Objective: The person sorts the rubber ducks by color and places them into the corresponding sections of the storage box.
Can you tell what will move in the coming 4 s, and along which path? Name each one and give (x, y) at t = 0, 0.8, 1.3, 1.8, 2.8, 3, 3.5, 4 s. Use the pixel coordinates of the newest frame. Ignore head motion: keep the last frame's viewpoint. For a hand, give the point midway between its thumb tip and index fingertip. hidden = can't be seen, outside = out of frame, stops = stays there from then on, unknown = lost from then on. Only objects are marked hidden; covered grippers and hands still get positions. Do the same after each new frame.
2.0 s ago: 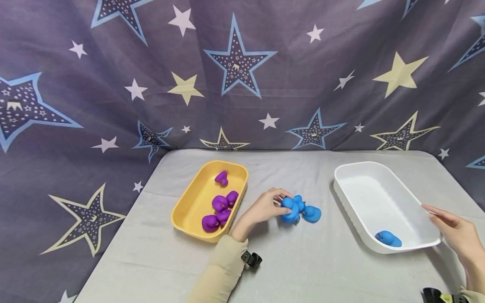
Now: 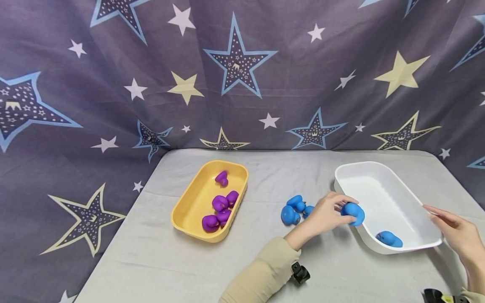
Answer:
blue rubber duck: (353, 214) (370, 216) (377, 219) (353, 198) stops
left hand: (351, 210) (367, 213) (374, 215) (373, 212) (349, 212) (341, 211) (322, 209) (307, 208)

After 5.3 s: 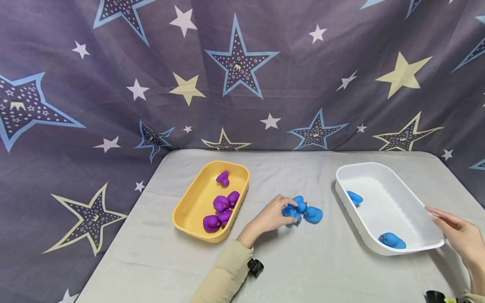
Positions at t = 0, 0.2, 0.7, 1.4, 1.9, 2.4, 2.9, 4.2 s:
blue rubber duck: (291, 214) (291, 214) (290, 215) (290, 216) (290, 217) (297, 216) (306, 214) (344, 209)
left hand: (292, 212) (291, 212) (289, 214) (289, 215) (288, 216) (294, 216) (303, 215) (339, 208)

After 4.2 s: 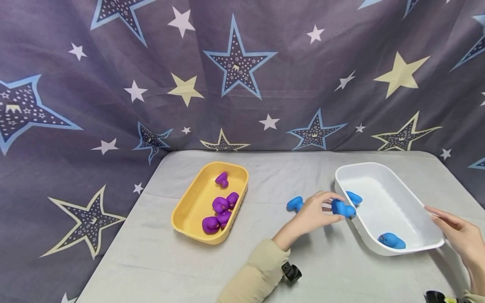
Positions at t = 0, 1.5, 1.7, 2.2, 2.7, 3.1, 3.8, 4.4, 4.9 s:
blue rubber duck: (343, 210) (371, 212) (373, 212) (374, 229) stops
left hand: (338, 208) (367, 211) (368, 211) (366, 210) (352, 209) (340, 205) (320, 199) (303, 197) (296, 198)

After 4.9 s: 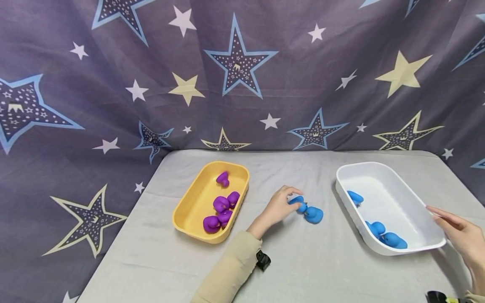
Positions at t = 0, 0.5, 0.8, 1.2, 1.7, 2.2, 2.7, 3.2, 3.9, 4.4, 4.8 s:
blue rubber duck: (299, 203) (299, 204) (299, 204) (298, 203) (297, 199) (308, 194) (323, 193) (338, 195) (357, 200) (367, 203) (372, 204)
left hand: (297, 198) (292, 199) (292, 200) (291, 200) (288, 194) (297, 189) (312, 189) (326, 191) (343, 195) (354, 198) (359, 199)

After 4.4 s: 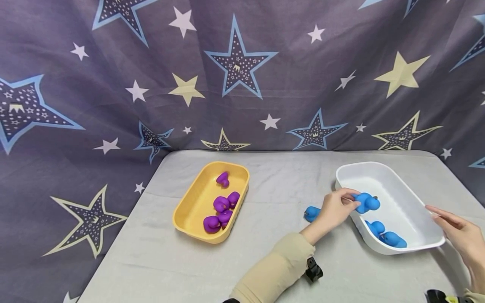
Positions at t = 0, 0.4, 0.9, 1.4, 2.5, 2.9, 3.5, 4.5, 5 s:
blue rubber duck: (367, 203) (371, 203) (375, 201) (379, 202) (394, 224) stops
left hand: (353, 198) (358, 198) (362, 197) (366, 196) (351, 204) (338, 203) (325, 203) (313, 209) (310, 211)

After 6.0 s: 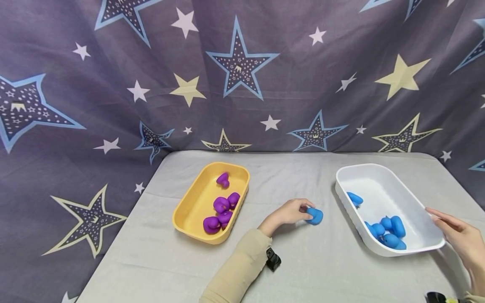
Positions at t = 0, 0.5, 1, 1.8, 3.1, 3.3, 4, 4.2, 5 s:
blue rubber duck: (314, 216) (315, 215) (318, 211) (325, 205) (354, 205) (357, 205) (367, 207) (368, 207) (371, 206)
left hand: (308, 212) (308, 212) (311, 209) (318, 205) (346, 205) (349, 206) (360, 208) (361, 208) (365, 207)

